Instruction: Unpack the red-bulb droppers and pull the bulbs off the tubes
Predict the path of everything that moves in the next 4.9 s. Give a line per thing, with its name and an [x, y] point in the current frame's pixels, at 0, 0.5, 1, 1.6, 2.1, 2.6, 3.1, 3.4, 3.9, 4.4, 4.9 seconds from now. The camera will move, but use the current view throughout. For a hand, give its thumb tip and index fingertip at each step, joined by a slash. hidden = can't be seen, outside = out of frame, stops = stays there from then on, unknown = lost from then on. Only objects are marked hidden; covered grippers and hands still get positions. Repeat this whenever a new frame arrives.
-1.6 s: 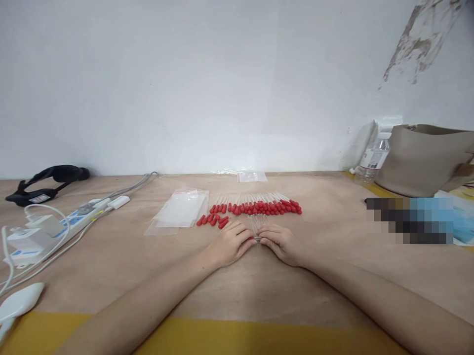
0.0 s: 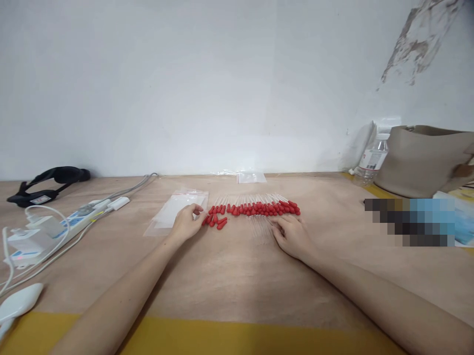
red rubber bulb: [212, 210] [218, 206] [223, 201] [249, 232] [249, 237] [249, 240] [214, 219] [199, 210] [202, 211] hidden hidden
clear dropper tube: hidden hidden [234, 196] [262, 234] [259, 238] [259, 241] [275, 222] [275, 221] [267, 225] hidden hidden
left hand: [206, 212]/[202, 213] [211, 207]/[207, 212] [219, 204]/[219, 205] [246, 236]/[246, 234] [253, 241]/[250, 241] [251, 242]/[246, 246] [224, 218]/[225, 222] [202, 208]/[200, 208] [212, 206]/[210, 208] [237, 216]/[236, 209] [236, 217]/[234, 211]
right hand: [276, 226]/[271, 224] [268, 228]/[266, 225] [273, 222]/[273, 207] [262, 237]/[259, 233] [260, 240]/[260, 244] [263, 242]/[259, 242] [279, 225]/[273, 223] [283, 225]/[278, 223] [271, 230]/[269, 227] [270, 254]/[265, 224] [263, 245]/[259, 227]

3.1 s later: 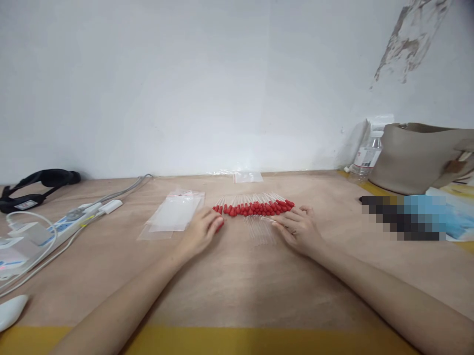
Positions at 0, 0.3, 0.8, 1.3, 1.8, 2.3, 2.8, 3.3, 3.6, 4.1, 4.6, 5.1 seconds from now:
red rubber bulb: [211, 221] [195, 212] [198, 213] hidden hidden hidden hidden hidden hidden hidden hidden hidden
red rubber bulb: hidden hidden hidden hidden hidden [224, 203] [242, 227] [244, 238] [243, 242] [219, 219] [199, 199] [190, 214]
clear dropper tube: hidden hidden hidden hidden hidden [232, 197] [258, 226] [256, 239] [254, 243] [253, 246] [260, 221] [239, 226]
left hand: [221, 220]/[222, 224] [198, 209]/[196, 210] [208, 207]/[206, 209] [234, 217]/[233, 210] [233, 218]/[231, 211] [228, 206]/[225, 206] [235, 228]/[236, 230] [247, 243]/[248, 235] [247, 244]/[244, 246] [246, 248]/[240, 254] [200, 204]/[205, 202] [199, 213]/[196, 211]
right hand: [277, 225]/[270, 223] [281, 225]/[276, 222] [269, 231]/[267, 227] [268, 255]/[263, 224] [261, 246]/[257, 227] [264, 244]/[259, 226] [265, 233]/[264, 210] [258, 238]/[258, 246] [258, 243]/[260, 248] [263, 247]/[257, 246] [270, 228]/[260, 222] [246, 227]/[244, 230]

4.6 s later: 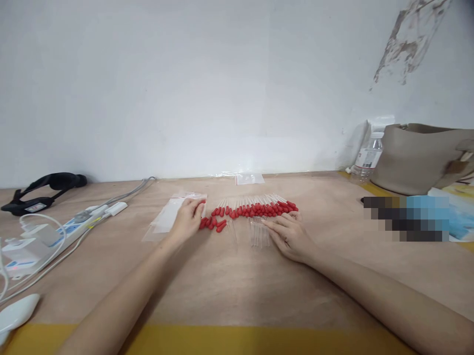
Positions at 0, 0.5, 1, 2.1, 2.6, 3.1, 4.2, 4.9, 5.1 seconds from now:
red rubber bulb: [202, 201] [194, 216] hidden hidden hidden hidden hidden hidden hidden
clear dropper tube: [262, 223] [242, 227] [234, 236] hidden hidden hidden hidden hidden hidden
red rubber bulb: hidden hidden hidden hidden [222, 210] [241, 244] [245, 253] [189, 209] [189, 213]
clear dropper tube: hidden hidden hidden hidden [227, 201] [257, 244] [256, 253] [253, 229] [244, 228]
left hand: [203, 206]/[208, 204] [202, 215]/[199, 213] [233, 249]/[228, 244] [237, 216]/[229, 217] [226, 213]/[225, 218] [235, 250]/[237, 253] [245, 256]/[236, 262] [194, 210]/[195, 205] [195, 209]/[194, 207]
right hand: [272, 229]/[262, 223] [248, 228]/[247, 231] [235, 246]/[238, 242] [238, 243]/[242, 235] [269, 231]/[266, 229] [256, 248]/[252, 239] [260, 255]/[256, 254] [260, 233]/[252, 230] [250, 232]/[246, 230]

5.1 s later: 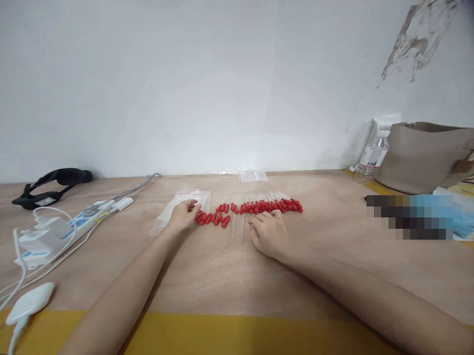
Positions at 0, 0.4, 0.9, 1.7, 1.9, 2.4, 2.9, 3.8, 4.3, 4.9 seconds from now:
clear dropper tube: [248, 224] [241, 230] hidden hidden hidden hidden hidden hidden hidden hidden
red rubber bulb: [232, 206] [232, 206] [232, 206] [230, 207] [229, 207] [247, 236] [250, 244] [204, 202] [195, 209] hidden
clear dropper tube: hidden hidden hidden hidden [240, 197] [260, 239] [260, 244] [265, 232] [239, 224] hidden
left hand: [200, 205]/[198, 203] [231, 230]/[234, 223] [231, 225]/[234, 220] [236, 200]/[231, 201] [230, 209]/[229, 212] [241, 239]/[242, 239] [252, 246]/[252, 245] [207, 204]/[209, 202] [202, 208]/[200, 206] [211, 206]/[211, 205]
right hand: [255, 227]/[250, 226] [242, 238]/[246, 232] [242, 235]/[246, 226] [275, 230]/[273, 229] [275, 228]/[272, 213] [261, 242]/[257, 236] [259, 245]/[260, 249] [273, 231]/[268, 231] [241, 225]/[240, 225] [250, 229]/[255, 228]

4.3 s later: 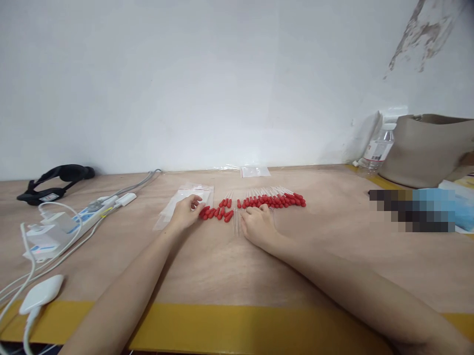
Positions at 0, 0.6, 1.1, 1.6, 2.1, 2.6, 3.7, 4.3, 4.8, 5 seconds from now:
red rubber bulb: [222, 203] [222, 203] [216, 191] [241, 223] [248, 231] [249, 235] [201, 203] hidden hidden hidden
clear dropper tube: hidden hidden [223, 180] [257, 224] [260, 232] [260, 235] [250, 218] hidden hidden hidden
red rubber bulb: [226, 202] [226, 202] [226, 202] [226, 202] [226, 202] [226, 202] [226, 202] [237, 215] [247, 226] [249, 229]
left hand: [204, 203]/[202, 201] [213, 201]/[213, 201] [218, 195]/[216, 199] [238, 226]/[240, 225] [251, 235]/[253, 229] [250, 236]/[250, 236] [210, 200]/[207, 199] [225, 199]/[221, 205] [243, 232]/[242, 232] [246, 233]/[246, 232]
right hand: [244, 219]/[242, 220] [252, 223]/[257, 223] [276, 223]/[273, 218] [272, 225]/[274, 206] [263, 232]/[262, 235] [265, 236]/[264, 237] [254, 215]/[252, 216] [270, 210]/[267, 213] [267, 232]/[261, 220] [265, 232]/[260, 228]

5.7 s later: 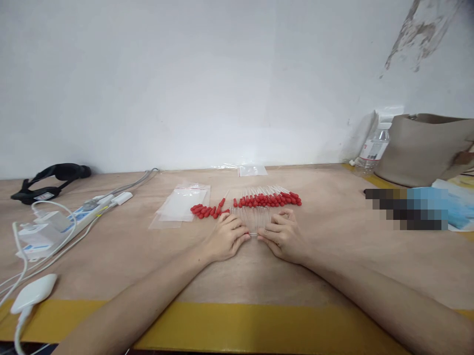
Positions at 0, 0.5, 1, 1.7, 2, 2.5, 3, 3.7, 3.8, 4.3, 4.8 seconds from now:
red rubber bulb: [247, 235] [216, 217] [194, 204] hidden hidden hidden hidden hidden hidden hidden hidden
clear dropper tube: [257, 235] [270, 220] [253, 216] hidden hidden hidden hidden hidden hidden hidden hidden
red rubber bulb: [222, 203] [222, 203] [222, 203] [222, 203] [228, 211] [239, 225] [246, 228] [222, 212] [219, 210] [206, 201] hidden
clear dropper tube: hidden hidden hidden hidden hidden [253, 222] [255, 230] [253, 234] [273, 220] [255, 212] [247, 221]
left hand: [250, 236]/[250, 237] [221, 209]/[224, 206] [204, 202]/[200, 197] [221, 203]/[216, 205] [223, 201]/[219, 206] [240, 228]/[237, 228] [248, 233]/[248, 228] [242, 235]/[239, 239] [233, 226]/[232, 232] [209, 202]/[213, 195] [216, 204]/[219, 209]
right hand: [261, 235]/[259, 237] [277, 219]/[272, 219] [257, 214]/[252, 213] [259, 215]/[263, 217] [268, 221]/[270, 222] [261, 228]/[256, 212] [256, 230]/[253, 231] [267, 233]/[259, 232] [276, 222]/[268, 220] [261, 216]/[255, 212] [243, 225]/[250, 221]

